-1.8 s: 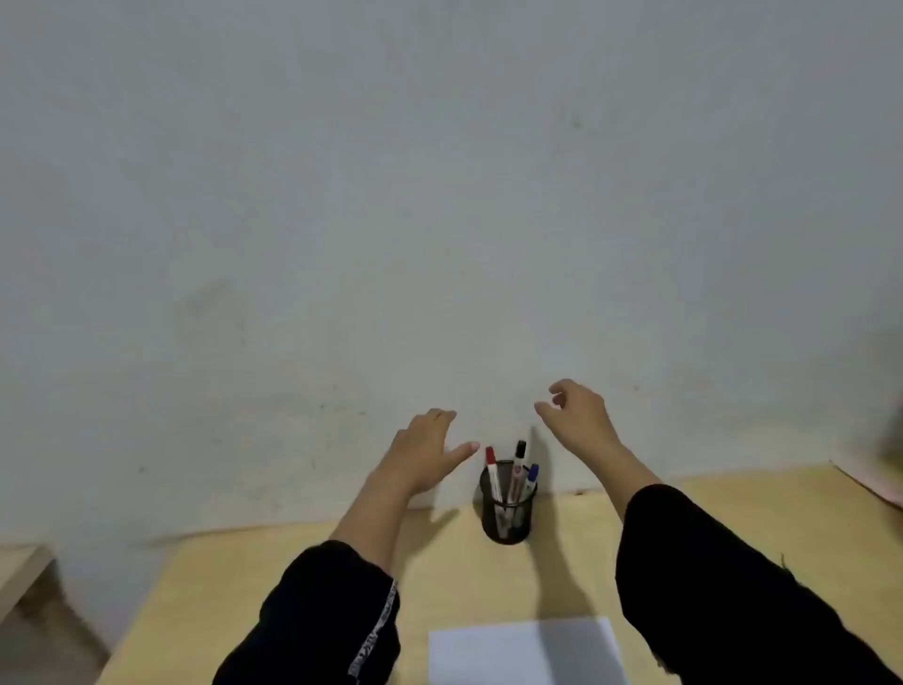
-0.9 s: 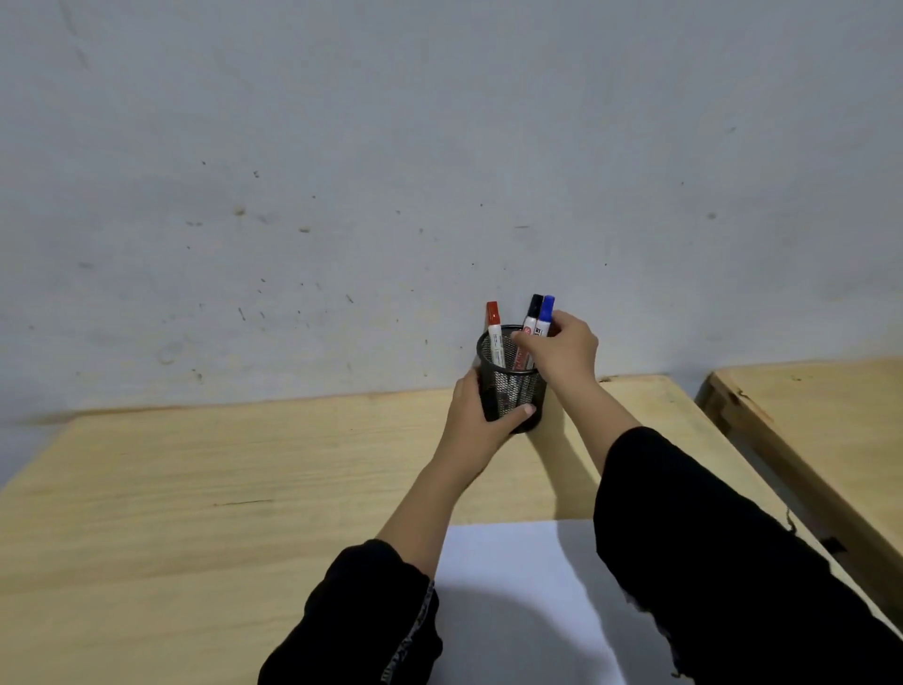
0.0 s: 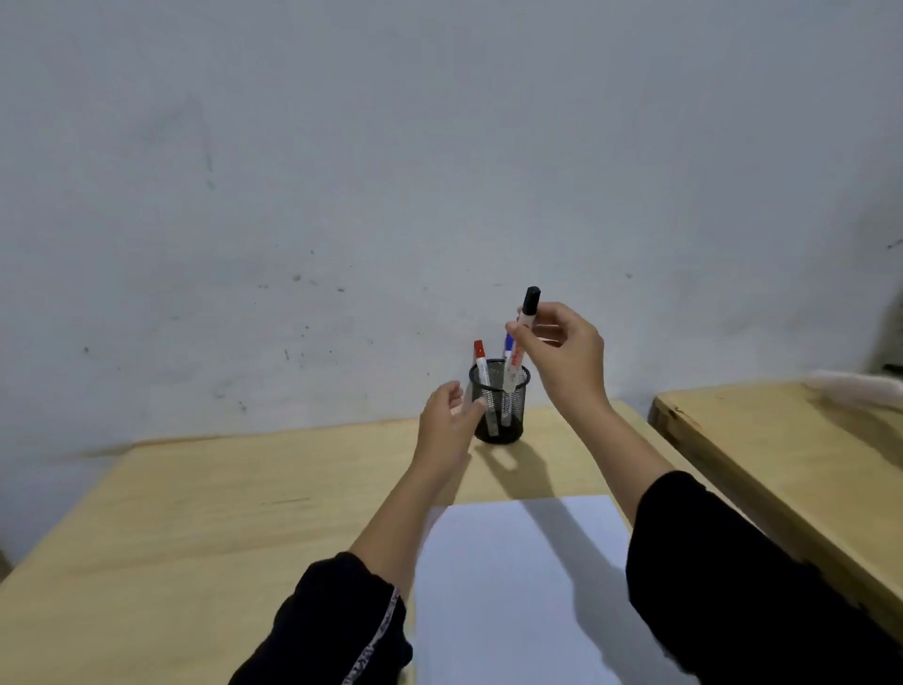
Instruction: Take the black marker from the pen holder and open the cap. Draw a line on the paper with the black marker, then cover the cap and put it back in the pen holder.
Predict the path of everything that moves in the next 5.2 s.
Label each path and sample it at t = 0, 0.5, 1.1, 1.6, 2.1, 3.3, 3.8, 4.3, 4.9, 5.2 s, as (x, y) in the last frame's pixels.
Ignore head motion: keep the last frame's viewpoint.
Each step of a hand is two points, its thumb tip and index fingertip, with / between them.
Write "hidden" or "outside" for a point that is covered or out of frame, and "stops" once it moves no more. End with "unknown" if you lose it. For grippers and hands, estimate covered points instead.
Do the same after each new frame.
black marker: (519, 343) (476, 442) (493, 461) (535, 460) (553, 457) (483, 463) (462, 472) (456, 474) (455, 475) (465, 475)
black marker cap: (531, 299) (496, 364) (452, 446) (468, 459) (393, 501) (369, 521) stops
left hand: (479, 401)/(461, 385) (469, 422)/(469, 424) (448, 441)/(453, 438) (461, 451)/(467, 454) (394, 490)/(394, 497) (434, 568)/(420, 559) (434, 577)/(429, 549) (433, 580)/(431, 545) (434, 578)/(431, 538) (433, 582)/(425, 561)
right hand: (510, 323)/(516, 316) (471, 452)/(478, 447) (517, 467)/(513, 457) (486, 451)/(488, 449) (502, 454)/(505, 446) (440, 468)/(439, 471) (428, 492)/(432, 491) (424, 499)/(424, 494) (424, 502)/(435, 503) (426, 493)/(434, 496)

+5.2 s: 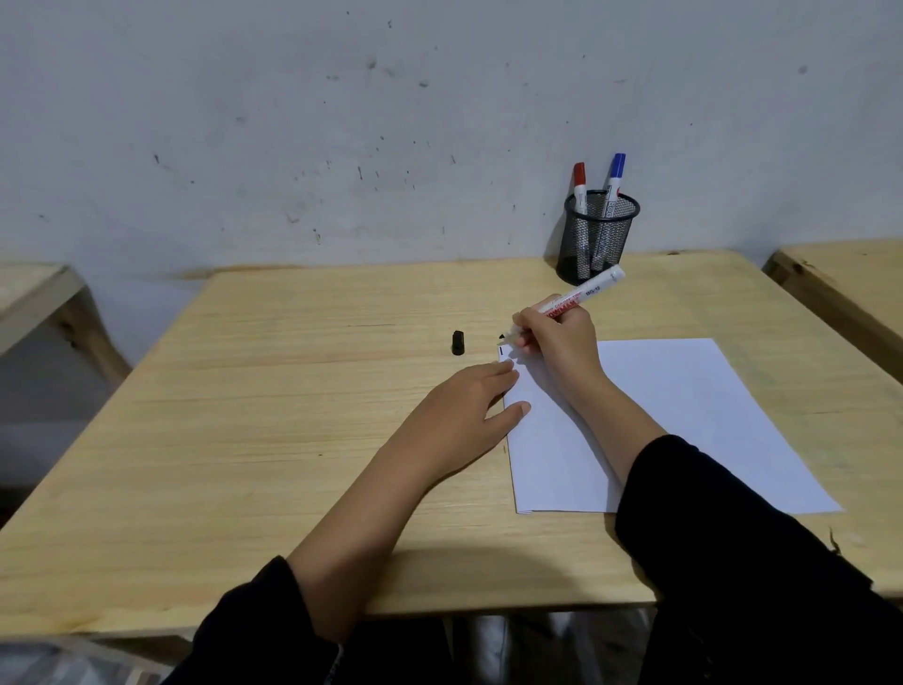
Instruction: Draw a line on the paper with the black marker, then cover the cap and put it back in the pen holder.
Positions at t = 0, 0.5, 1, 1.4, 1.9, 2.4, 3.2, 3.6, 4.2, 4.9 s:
black marker: (566, 301) (643, 272) (717, 275) (743, 271) (722, 269) (685, 204) (722, 74) (668, 130) (645, 167) (640, 204)
black marker cap: (459, 342) (477, 326) (497, 310) (551, 285) (565, 289) (548, 227) (716, 81) (656, 139) (629, 172) (631, 169)
left hand: (527, 398)/(514, 383) (524, 371)/(513, 347) (488, 313)/(494, 311) (542, 298)/(549, 288) (556, 297)/(563, 286) (538, 234)/(543, 220) (606, 219)/(579, 207) (617, 251)/(585, 215) (620, 249)/(587, 225) (618, 249)/(588, 224)
right hand: (517, 321)/(527, 322) (559, 282)/(562, 285) (594, 281)/(602, 278) (597, 275)/(607, 272) (581, 282)/(592, 276) (646, 230)/(652, 221) (645, 161)/(663, 145) (625, 173)/(626, 184) (617, 206)/(619, 204) (592, 204)/(587, 198)

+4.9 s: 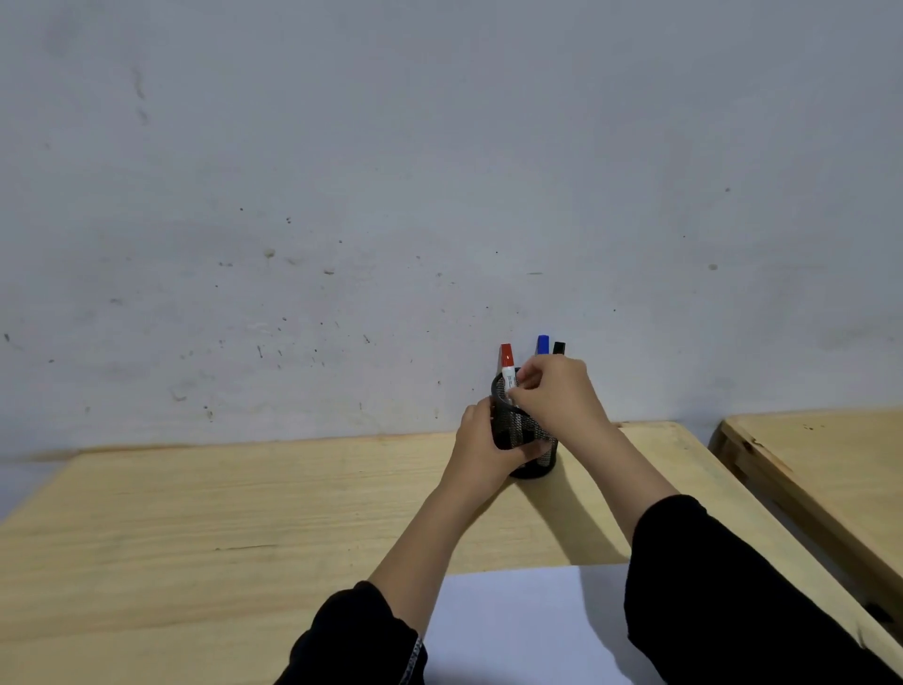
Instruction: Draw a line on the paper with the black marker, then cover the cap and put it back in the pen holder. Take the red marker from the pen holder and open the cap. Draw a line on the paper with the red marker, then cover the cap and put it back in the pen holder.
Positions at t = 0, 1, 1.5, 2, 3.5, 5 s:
red marker: (509, 384) (534, 351) (560, 417) (500, 526) (544, 518) (477, 523)
red marker cap: (506, 354) (545, 304) (541, 380) (436, 513) (365, 557) (364, 569)
left hand: (551, 442)/(519, 404) (549, 449)/(520, 420) (515, 374)/(525, 372) (436, 493)/(441, 491) (375, 558)/(377, 546) outside/(427, 634)
right hand: (520, 387)/(515, 378) (529, 346)/(535, 339) (562, 430)/(557, 421) (526, 555)/(518, 534) (496, 518)/(499, 514) (426, 553)/(432, 542)

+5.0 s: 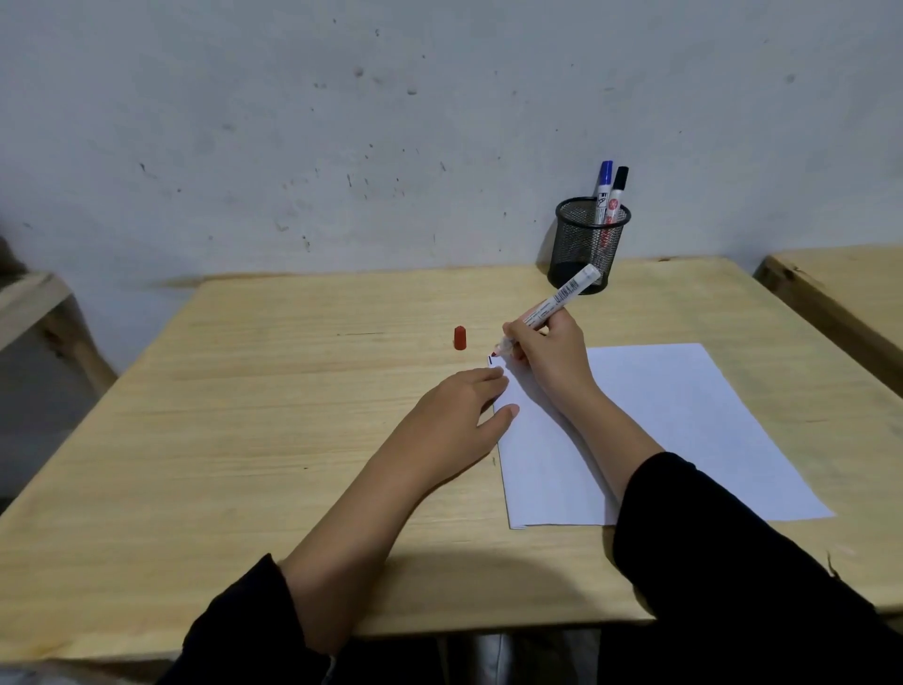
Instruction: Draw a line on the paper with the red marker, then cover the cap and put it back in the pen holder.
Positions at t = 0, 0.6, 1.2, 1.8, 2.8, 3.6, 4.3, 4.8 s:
red marker: (549, 306) (548, 307) (578, 304) (635, 274) (667, 266) (678, 258) (627, 196) (623, 157)
red marker cap: (460, 338) (460, 338) (460, 338) (460, 334) (562, 281) (582, 253) (619, 114) (649, 106)
left hand: (514, 398)/(510, 379) (515, 398)/(505, 388) (517, 398)/(511, 374) (472, 332)/(465, 320) (551, 282)/(556, 273) (569, 257)/(570, 244) (631, 113)/(624, 100) (594, 257)/(578, 234)
right hand: (509, 324)/(512, 321) (509, 326)/(514, 327) (530, 304)/(530, 304) (574, 273)/(578, 279) (599, 265)/(607, 263) (641, 241)/(619, 248) (610, 231)/(615, 206) (609, 173)/(618, 158)

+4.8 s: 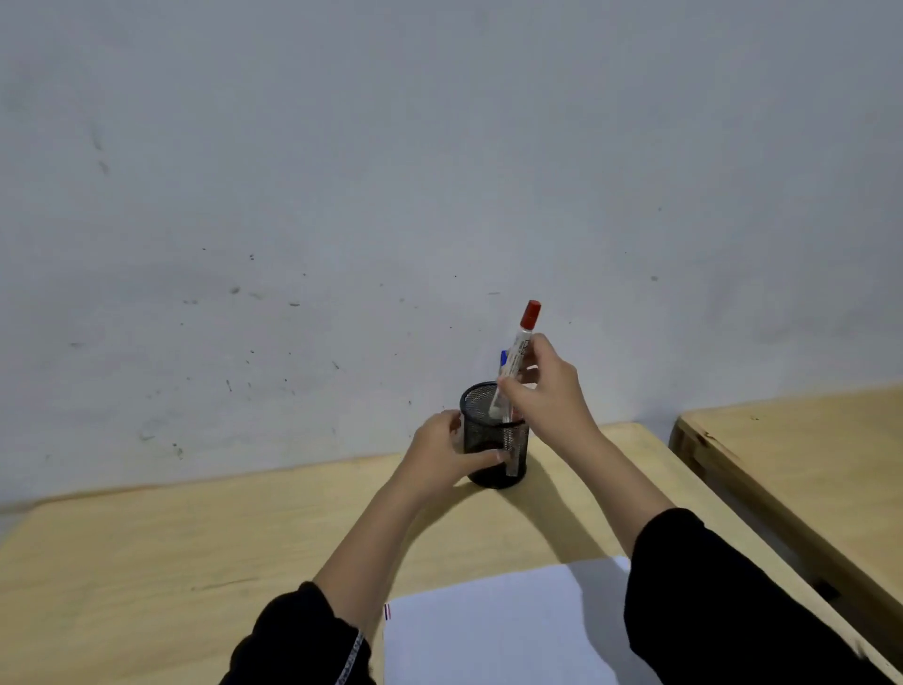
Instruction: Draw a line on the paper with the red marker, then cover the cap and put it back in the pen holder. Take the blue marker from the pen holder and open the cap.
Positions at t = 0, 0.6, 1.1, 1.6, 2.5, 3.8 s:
red marker: (514, 362) (473, 396) (476, 403) stops
red marker cap: (531, 315) (468, 363) stops
blue marker: (502, 369) (502, 369) (512, 391) (512, 396) (503, 399) (533, 484)
blue marker cap: (504, 357) (504, 357) (507, 359) (507, 359) (494, 363) (521, 536)
left hand: (502, 456)/(484, 429) (512, 449)/(487, 414) (512, 450)/(488, 418) (513, 448)/(488, 412) (512, 448)/(491, 413) (513, 518)/(511, 519)
right hand: (503, 375)/(510, 360) (473, 402)/(475, 408) (511, 376)/(506, 373) (509, 365)/(518, 378) (491, 374)/(497, 382) (513, 548)/(505, 528)

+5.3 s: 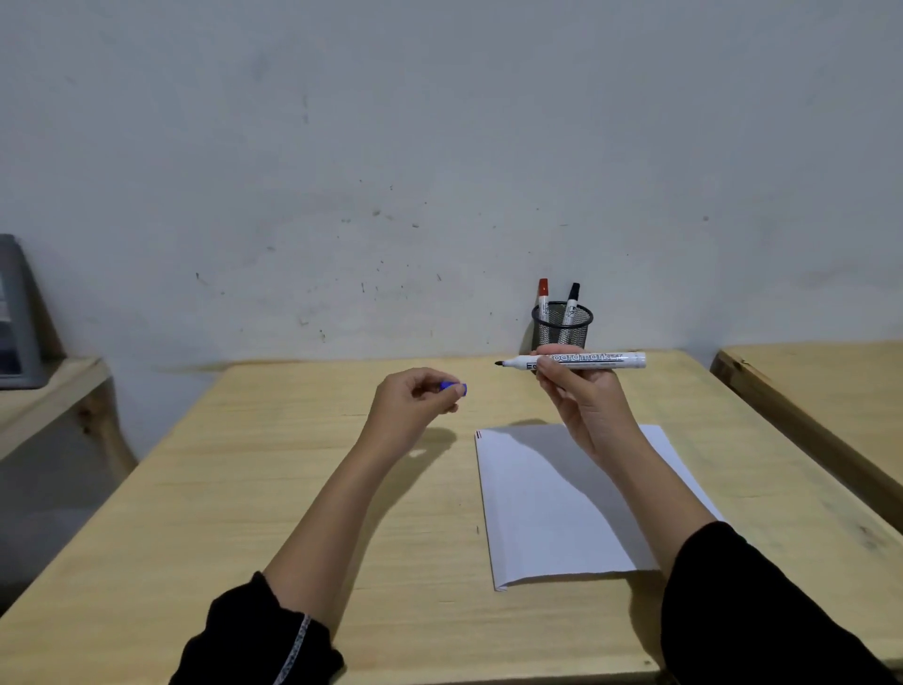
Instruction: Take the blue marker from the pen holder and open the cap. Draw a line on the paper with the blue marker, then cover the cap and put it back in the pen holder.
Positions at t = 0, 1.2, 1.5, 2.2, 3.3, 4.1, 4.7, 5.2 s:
blue marker: (573, 362) (537, 389) (535, 401) (530, 399) (556, 395) (604, 373) (608, 360) (609, 354)
blue marker cap: (453, 388) (451, 433) (451, 433) (451, 433) (451, 433) (473, 423) (524, 368) (534, 360)
left hand: (460, 388)/(461, 388) (507, 482)/(500, 448) (508, 489)/(499, 455) (508, 490)/(495, 451) (509, 490)/(498, 458) (467, 412)/(476, 421) (508, 368)/(516, 362) (520, 353)/(528, 351)
right hand: (537, 362)/(541, 350) (493, 397)/(503, 396) (501, 410)/(508, 406) (495, 406)/(506, 404) (518, 388)/(519, 389) (555, 375)/(565, 370) (553, 363)/(565, 358) (557, 354)/(568, 349)

